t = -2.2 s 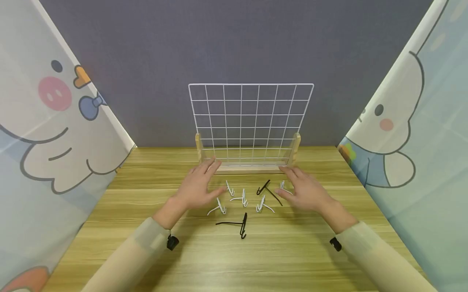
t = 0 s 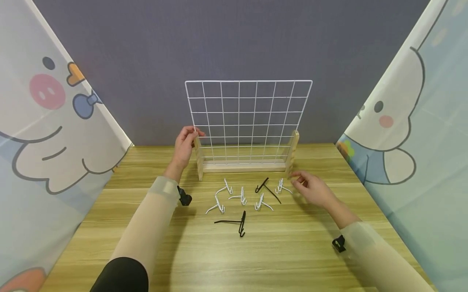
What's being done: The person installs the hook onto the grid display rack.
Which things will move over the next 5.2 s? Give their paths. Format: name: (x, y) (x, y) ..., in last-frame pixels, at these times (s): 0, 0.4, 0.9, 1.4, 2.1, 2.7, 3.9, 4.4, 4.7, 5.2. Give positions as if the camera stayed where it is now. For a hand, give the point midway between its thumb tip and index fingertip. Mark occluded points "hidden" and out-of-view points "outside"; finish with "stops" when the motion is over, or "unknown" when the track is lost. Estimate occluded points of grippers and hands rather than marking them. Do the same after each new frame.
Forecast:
white wire hook: (281, 187) (281, 187) (281, 187) (281, 186) (281, 187) (281, 186) (282, 184) (282, 181) (278, 175) (271, 161)
right hand: (294, 181) (293, 184) (291, 189) (286, 191) (285, 191) (286, 191) (287, 190) (287, 188) (281, 182) (272, 166)

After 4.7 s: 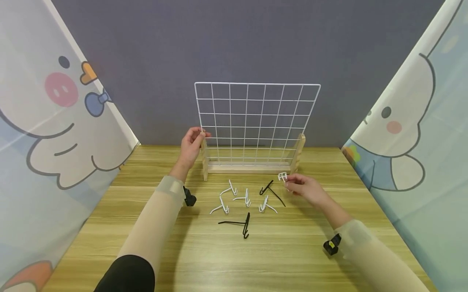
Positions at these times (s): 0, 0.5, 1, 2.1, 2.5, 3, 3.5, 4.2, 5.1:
white wire hook: (283, 178) (276, 163) (269, 150) (255, 123) stops
right hand: (286, 185) (277, 168) (270, 157) (254, 126) (253, 121) (253, 121) (254, 121) (261, 127) (276, 175)

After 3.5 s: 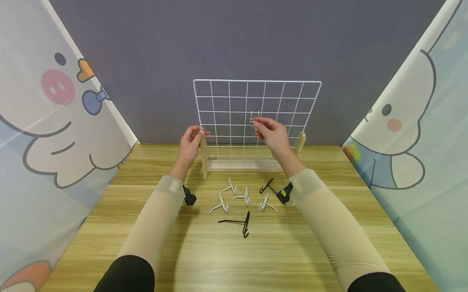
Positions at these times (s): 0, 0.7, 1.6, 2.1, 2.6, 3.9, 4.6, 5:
right hand: (254, 120) (260, 125) (276, 173) (276, 189) (275, 193) stops

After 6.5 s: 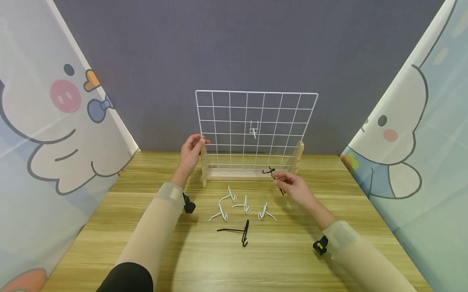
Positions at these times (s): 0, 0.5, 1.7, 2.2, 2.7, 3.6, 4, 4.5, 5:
black wire hook: (273, 174) (277, 167) (287, 138) (287, 132) stops
right hand: (275, 181) (279, 172) (287, 142) (287, 134) (285, 133) (284, 135) (285, 135) (288, 137) (291, 158)

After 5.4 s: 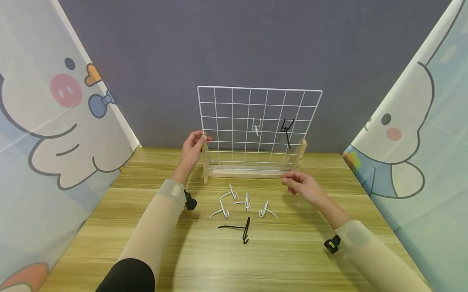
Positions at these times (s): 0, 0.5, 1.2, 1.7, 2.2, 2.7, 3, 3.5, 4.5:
white wire hook: (266, 209) (266, 209) (266, 209) (266, 209) (266, 210) (266, 210) (266, 209) (267, 197) (255, 170)
right hand: (285, 181) (276, 205) (271, 214) (271, 215) (270, 216) (270, 216) (270, 216) (271, 204) (259, 177)

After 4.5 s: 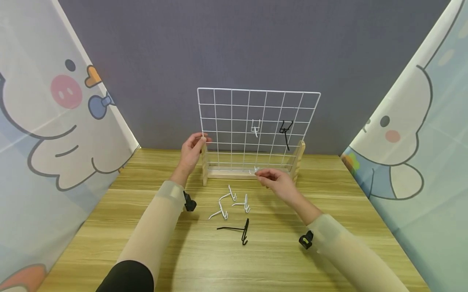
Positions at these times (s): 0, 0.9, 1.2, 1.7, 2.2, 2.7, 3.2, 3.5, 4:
white wire hook: (254, 171) (240, 148) (240, 142) stops
right hand: (257, 178) (238, 154) (238, 148) (237, 142) (236, 140) (237, 141) (238, 142) (239, 142) (245, 151)

